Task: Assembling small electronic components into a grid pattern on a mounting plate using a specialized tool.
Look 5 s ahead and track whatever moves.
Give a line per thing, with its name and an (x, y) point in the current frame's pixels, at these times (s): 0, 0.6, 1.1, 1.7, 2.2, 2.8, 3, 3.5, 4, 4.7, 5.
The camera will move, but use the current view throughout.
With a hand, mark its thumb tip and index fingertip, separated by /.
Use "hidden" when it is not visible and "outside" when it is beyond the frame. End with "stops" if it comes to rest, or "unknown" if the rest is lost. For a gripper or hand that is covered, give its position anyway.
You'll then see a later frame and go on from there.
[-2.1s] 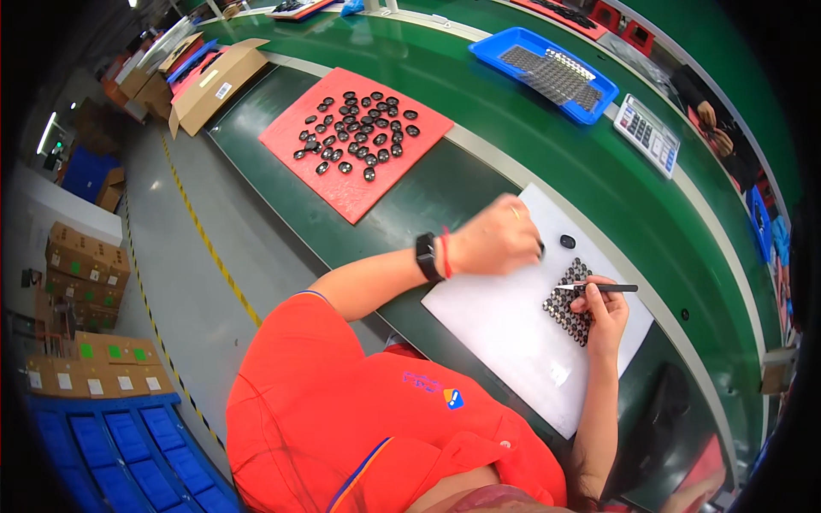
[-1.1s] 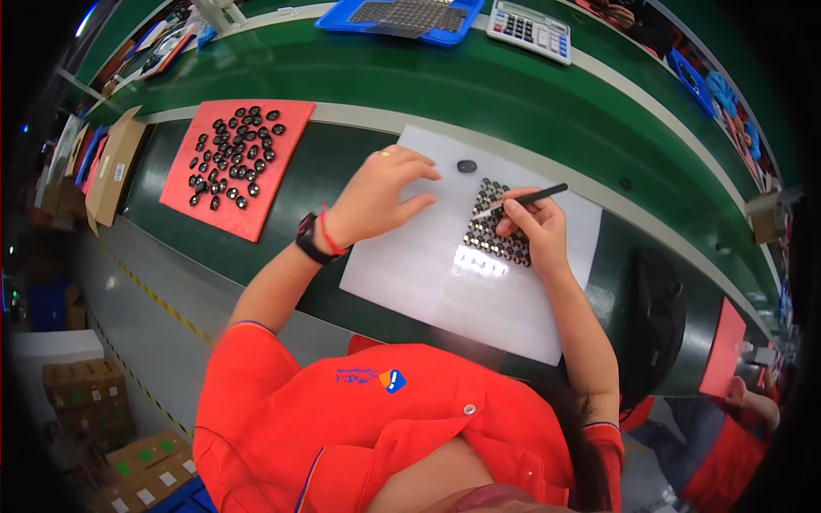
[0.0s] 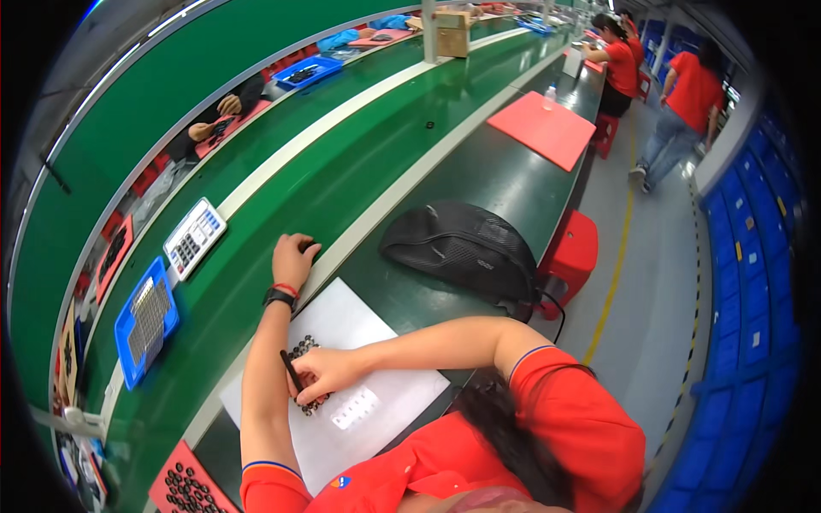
black tweezers with silver tips: (293, 374) (287, 362) (297, 354) (299, 352) (311, 348) (319, 336) (320, 339) (327, 344) (347, 318) (358, 320) (359, 309)
black oval plastic housing: (305, 245) (262, 408) (262, 423) stops
left hand: (318, 247)/(308, 241) (264, 416)/(260, 404) (335, 426)/(305, 383) (335, 413)/(305, 382) (330, 413)/(304, 383) (324, 402)/(305, 378) (321, 400)/(305, 377) (325, 396)/(307, 373) (330, 397)/(313, 376) (358, 379)/(338, 350) (348, 376)/(337, 358)
right hand: (302, 401)/(300, 393) (291, 391)/(291, 389) (292, 367)/(291, 369) (293, 361)/(291, 363) (308, 363)/(303, 360) (312, 353)/(304, 345) (315, 353)/(307, 349) (322, 359)/(316, 356) (342, 329)/(335, 326) (352, 337)/(347, 334) (348, 336)/(342, 335)

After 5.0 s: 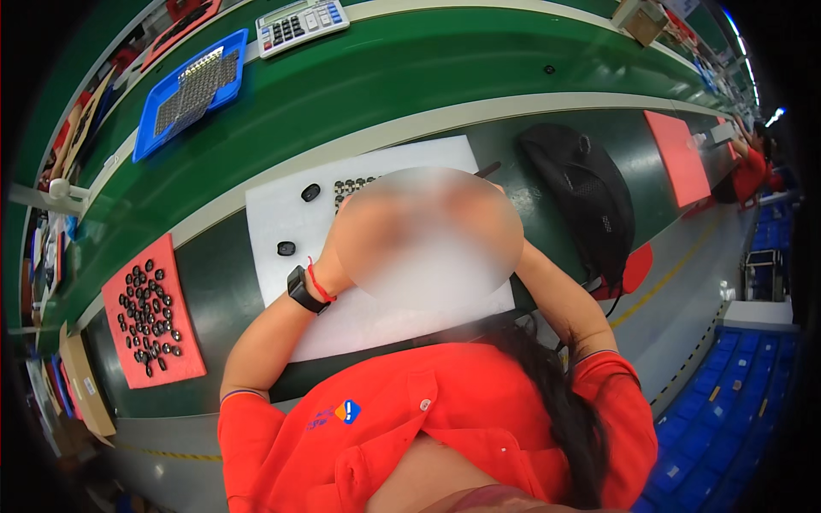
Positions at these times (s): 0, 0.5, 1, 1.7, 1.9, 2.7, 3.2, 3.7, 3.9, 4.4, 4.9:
black tweezers with silver tips: (472, 180) (466, 195) (462, 193) (463, 191) (465, 188) (473, 178) (405, 173) (367, 160) (362, 161) (364, 167) (365, 168)
black oval plastic housing: (310, 192) (310, 192) (310, 192) (310, 192) (310, 192) (317, 185) (319, 214) stops
left hand: (413, 240)/(415, 215) (415, 229)/(414, 217) (417, 229)/(414, 220) (417, 232)/(414, 219) (419, 233)/(416, 220) (335, 192)/(333, 168) (320, 226)/(314, 209) (318, 219)/(312, 201) (324, 218)/(318, 196) (331, 225)/(326, 203) (331, 225)/(325, 203)
right hand: (443, 199)/(434, 194) (451, 202)/(444, 197) (450, 200)/(442, 195) (452, 195)/(444, 189) (455, 192)/(446, 187) (468, 177)/(458, 180) (387, 180)/(381, 184) (341, 166)/(339, 171) (347, 168)/(346, 171) (348, 177)/(347, 176) (350, 177)/(348, 178)

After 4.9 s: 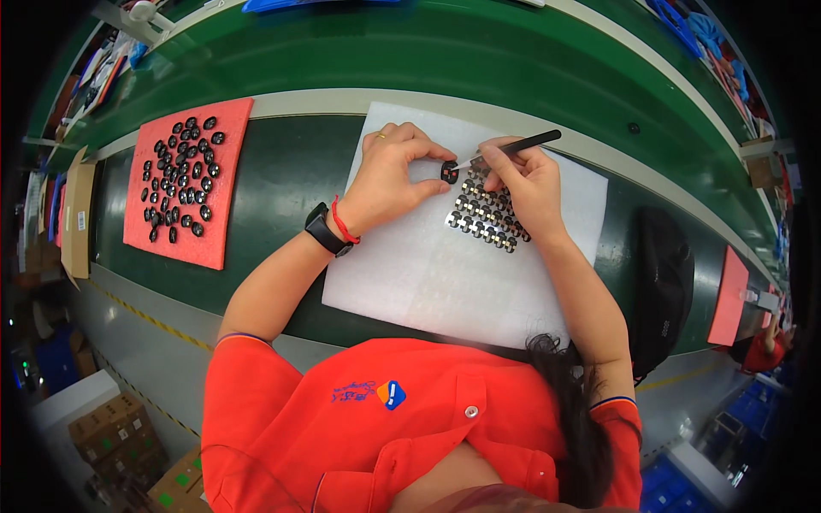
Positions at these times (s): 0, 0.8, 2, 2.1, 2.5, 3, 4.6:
black tweezers with silver tips: (507, 150) (503, 152) (499, 130) (497, 127) (531, 119) (500, 122) (530, 184)
left hand: (441, 183)/(448, 159) (440, 188)/(447, 162) (449, 182)/(446, 174) (455, 181)/(451, 173) (365, 131)/(361, 131) (141, 207)/(141, 206) (500, 127)/(501, 120)
right hand: (489, 150)/(483, 148) (486, 153)/(480, 150) (477, 144)/(474, 140) (483, 141)/(480, 136) (512, 114)/(506, 112) (489, 122)/(482, 121) (513, 184)/(508, 179)

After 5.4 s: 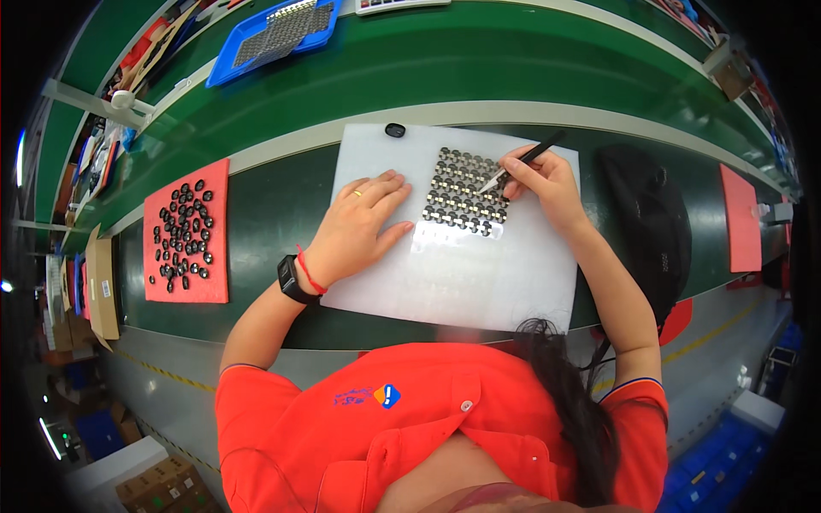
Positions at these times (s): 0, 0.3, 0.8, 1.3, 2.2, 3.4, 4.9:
black tweezers with silver tips: (520, 162) (509, 142) (532, 181) (520, 174) (496, 156) (536, 169) (537, 181)
clear sheet with grid of small components: (467, 192) (452, 189) (459, 185) (457, 179) (442, 168) (461, 177) (462, 182)
left hand: (411, 228)/(415, 186) (459, 247)/(481, 192) (478, 235)/(488, 193) (466, 225)/(481, 192) (441, 206)/(462, 178) (477, 229)/(493, 188) (481, 219)/(483, 201)
right hand: (508, 158)/(501, 159) (505, 142)/(491, 143) (517, 184)/(510, 180) (503, 182)/(496, 177) (482, 175)/(481, 174) (512, 177)/(506, 176) (525, 182)/(516, 175)

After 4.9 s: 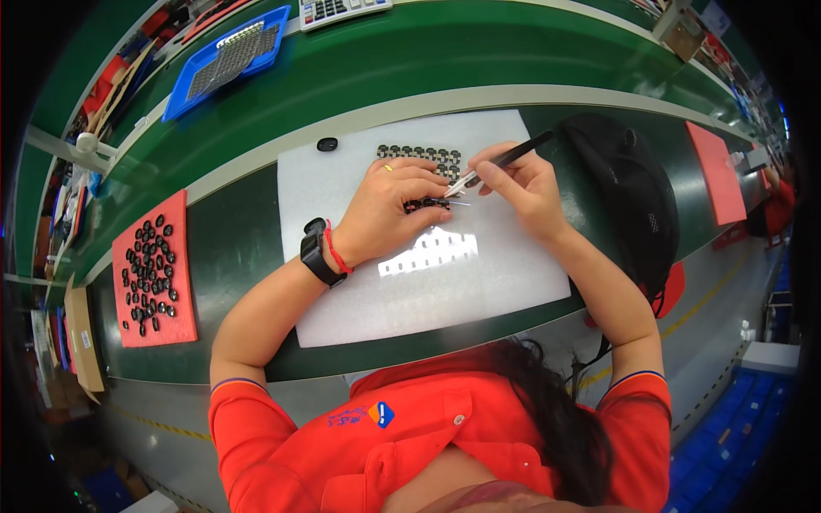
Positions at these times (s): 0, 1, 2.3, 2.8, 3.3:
black tweezers with silver tips: (498, 163) (494, 163) (497, 162) (484, 149) (400, 144)
clear sheet with grid of small components: (419, 180) (418, 178) (397, 200) stops
black oval plastic housing: (327, 144) (327, 144) (328, 141) (357, 189) (362, 201)
left hand: (445, 215)/(444, 195) (442, 213)/(442, 195) (341, 146)/(325, 125) (362, 198)/(368, 173) (362, 215)/(357, 190)
right hand: (485, 166)/(475, 162) (479, 170)/(468, 168) (495, 155)/(484, 159) (481, 139)/(471, 145) (387, 141)/(385, 149)

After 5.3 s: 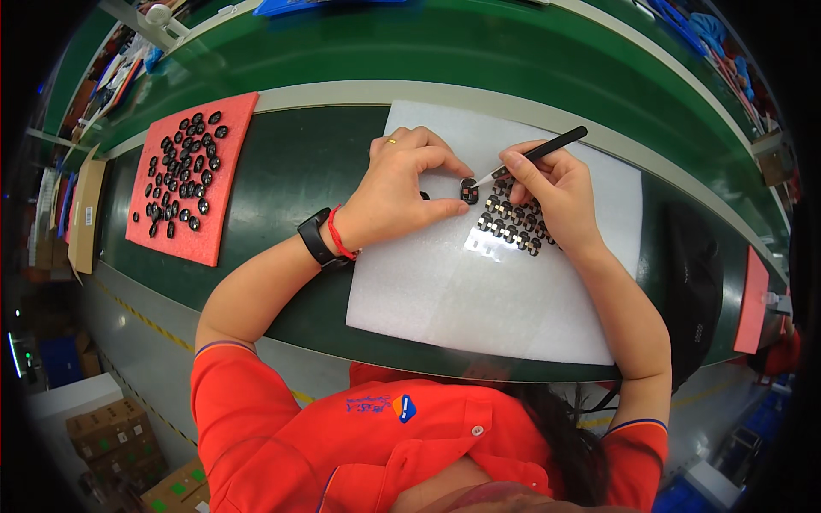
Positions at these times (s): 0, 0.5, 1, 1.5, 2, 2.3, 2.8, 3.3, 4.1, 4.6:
black tweezers with silver tips: (530, 156) (529, 156) (528, 158) (528, 159) (526, 157) (538, 148) (548, 148) (552, 140) (591, 184) (567, 165)
clear sheet with grid of small components: (520, 215) (520, 215) (520, 215) (520, 215) (520, 215) (520, 215) (520, 215) (520, 215) (547, 230) (547, 217)
black oval plastic housing: (470, 191) (469, 191) (469, 191) (468, 191) (470, 193) (474, 191) (291, 206) (185, 226) hidden hidden
left hand: (458, 208)/(463, 180) (458, 208)/(463, 180) (457, 208)/(462, 180) (458, 206)/(463, 178) (456, 204)/(467, 196) (462, 202)/(470, 196) (358, 146)/(352, 141) (188, 227)/(186, 227) (509, 264)/(548, 212) (498, 285)/(527, 213)
right hand: (512, 157)/(504, 156) (512, 157)/(504, 156) (509, 158)/(503, 158) (507, 161)/(501, 160) (504, 166)/(500, 162) (518, 160)/(512, 151) (534, 146)/(524, 147) (533, 143)/(527, 143) (584, 175)/(569, 178) (566, 157)/(547, 161)

